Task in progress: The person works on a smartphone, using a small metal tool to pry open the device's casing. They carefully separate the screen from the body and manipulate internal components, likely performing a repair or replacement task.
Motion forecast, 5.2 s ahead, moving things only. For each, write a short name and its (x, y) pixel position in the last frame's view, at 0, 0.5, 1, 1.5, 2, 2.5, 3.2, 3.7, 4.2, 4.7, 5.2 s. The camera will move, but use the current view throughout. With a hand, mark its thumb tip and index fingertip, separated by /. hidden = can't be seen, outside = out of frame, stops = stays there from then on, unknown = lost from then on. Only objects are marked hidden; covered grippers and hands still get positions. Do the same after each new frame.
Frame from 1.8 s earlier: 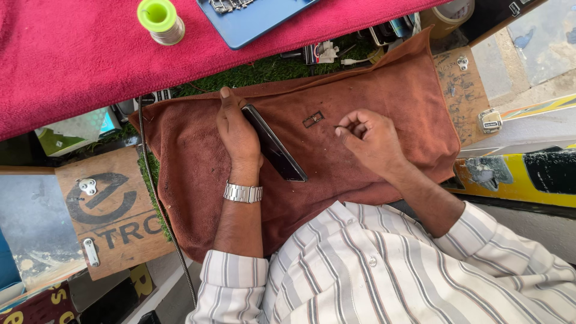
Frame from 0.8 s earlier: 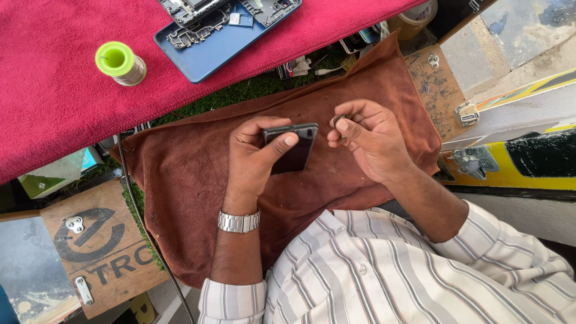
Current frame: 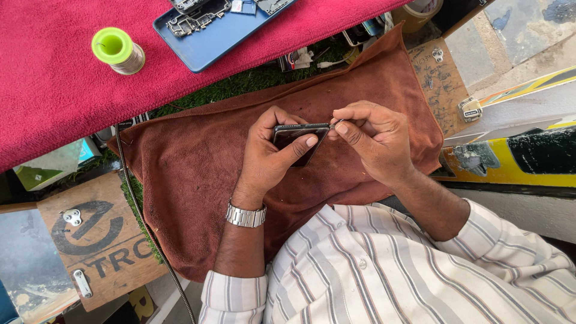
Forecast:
black smartphone: (300, 141) (300, 141) (302, 137) (303, 140) (300, 143) (306, 150) (286, 143) (287, 143) (290, 140) (294, 145) (285, 139)
small metal pry blade: (337, 123) (334, 125) (338, 123) (336, 132) (329, 137) (339, 145) (307, 119) (305, 118) (312, 123) (316, 122) (310, 132)
left hand: (313, 139)/(295, 133) (317, 142)/(313, 125) (321, 142)/(315, 131) (322, 147)/(316, 137) (321, 153)/(309, 144) (323, 158)/(307, 151) (284, 129)/(277, 121) (289, 126)/(281, 121) (304, 128)/(293, 127) (306, 132)/(294, 131) (290, 121)/(278, 124)
right hand: (341, 127)/(336, 115) (341, 126)/(336, 115) (342, 128)/(346, 121) (336, 134)/(342, 133) (333, 139)/(334, 138) (340, 148)/(346, 142) (317, 122)/(315, 113) (313, 123)/(314, 115) (312, 126)/(319, 125) (320, 128)/(326, 123) (309, 135)/(317, 137)

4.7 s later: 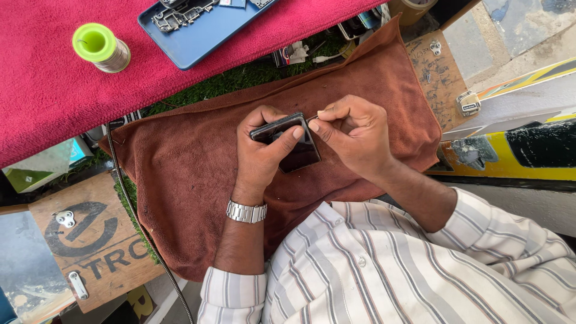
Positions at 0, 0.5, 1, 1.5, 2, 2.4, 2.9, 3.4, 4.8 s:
black smartphone: (289, 143) (280, 137) (281, 139) (279, 144) (275, 139) (279, 141) (276, 138) (279, 143) (308, 145)
small metal pry blade: (311, 119) (305, 130) (305, 131) (307, 137) (305, 140) (308, 141) (305, 135) (308, 143) (329, 134)
left hand: (301, 130)/(288, 128) (284, 118)/(272, 122) (290, 124)/(277, 124) (282, 130)/(272, 125) (277, 120)/(266, 121) (285, 124)/(272, 124) (277, 116)/(266, 118) (281, 127)/(268, 125) (321, 159)/(311, 152)
right hand: (316, 125)/(321, 120) (304, 133)/(312, 134) (306, 133)/(313, 133) (308, 143)/(314, 139) (305, 142)/(311, 145) (310, 143)/(314, 143) (307, 139)/(312, 138) (309, 146)/(314, 145) (334, 139)/(336, 133)

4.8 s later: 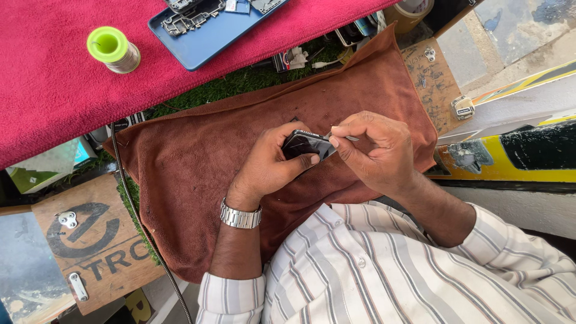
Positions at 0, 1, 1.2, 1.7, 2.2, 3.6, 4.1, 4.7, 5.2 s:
black smartphone: (308, 146) (304, 139) (307, 145) (308, 144) (308, 142) (321, 154) (314, 140) (331, 103) (263, 133)
small metal pry blade: (328, 135) (321, 130) (323, 134) (318, 133) (317, 132) (328, 136) (342, 137) (331, 142) (322, 146)
left hand: (320, 160)/(311, 153) (326, 156)/(312, 144) (328, 163)/(313, 150) (334, 164)/(319, 146) (331, 161)/(316, 143) (337, 177)/(312, 158) (331, 163)/(310, 110) (324, 140)/(278, 84) (254, 107)/(226, 108)
right hand: (333, 140)/(335, 134) (325, 133)/(326, 129) (331, 135)/(331, 129) (320, 136)/(325, 130) (319, 135)/(325, 131) (336, 137)/(333, 128) (345, 139)/(331, 130) (360, 121)/(354, 116) (325, 154)/(327, 141)

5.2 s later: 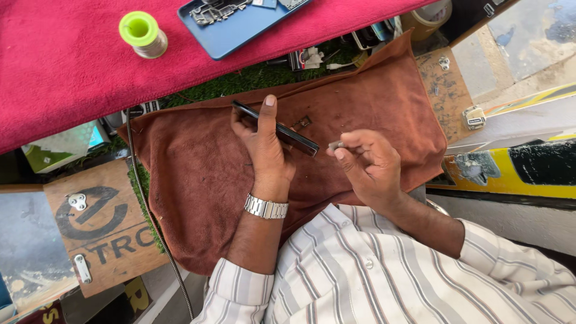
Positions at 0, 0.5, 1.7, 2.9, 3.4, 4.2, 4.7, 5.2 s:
small metal pry blade: (336, 145) (333, 146) (331, 134) (329, 141) (328, 140) (326, 139) (311, 125) (302, 117)
left hand: (271, 102)/(242, 102) (281, 105)/(244, 104) (292, 104)/(237, 103) (290, 109)/(243, 102) (301, 104)/(244, 101) (292, 105)/(245, 97) (267, 104)/(245, 97) (270, 105)/(244, 97)
right hand: (338, 153)/(341, 140) (334, 154)/(337, 148) (333, 138)/(338, 138) (334, 143)/(337, 144) (333, 148)/(333, 146) (331, 143)/(330, 141) (317, 129)/(314, 123) (306, 120)/(306, 115)

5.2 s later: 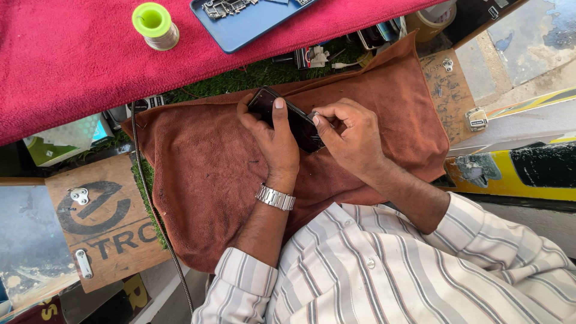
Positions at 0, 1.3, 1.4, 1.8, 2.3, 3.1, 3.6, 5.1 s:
small metal pry blade: (311, 115) (310, 110) (310, 113) (307, 111) (309, 110) (312, 110) (314, 111) (355, 121)
left hand: (279, 102)/(253, 94) (282, 114)/(252, 95) (283, 113)/(252, 96) (286, 113)/(252, 97) (286, 110)/(255, 97) (283, 102)/(262, 97) (283, 101)/(262, 96) (279, 106)/(260, 90)
right hand: (316, 118)/(315, 113) (311, 115)/(315, 116) (308, 118)/(314, 120) (308, 117)/(312, 122) (311, 117)/(314, 114) (315, 112)/(320, 114) (317, 109)/(322, 112) (330, 163)/(322, 124)

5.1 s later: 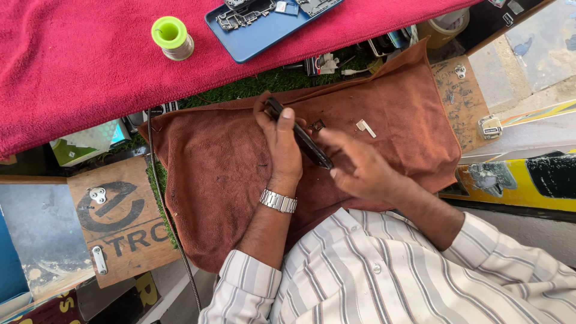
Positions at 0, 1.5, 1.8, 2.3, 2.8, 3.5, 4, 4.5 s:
black smartphone: (299, 134) (309, 140) (327, 140) (342, 137) (352, 143) (361, 160) (347, 159) (282, 135)
left hand: (288, 111)/(269, 94) (291, 104)/(287, 106) (305, 103)/(286, 95) (343, 126)/(337, 105) (362, 154)/(355, 123) (382, 170)/(374, 142) (358, 161)/(354, 140) (249, 120)/(241, 116)
right hand: (338, 167)/(330, 129) (339, 179)/(338, 150) (369, 174)/(354, 144) (369, 154)/(354, 128) (374, 147)/(362, 133) (376, 159)/(371, 118) (359, 154)/(357, 116) (358, 126)/(365, 119)

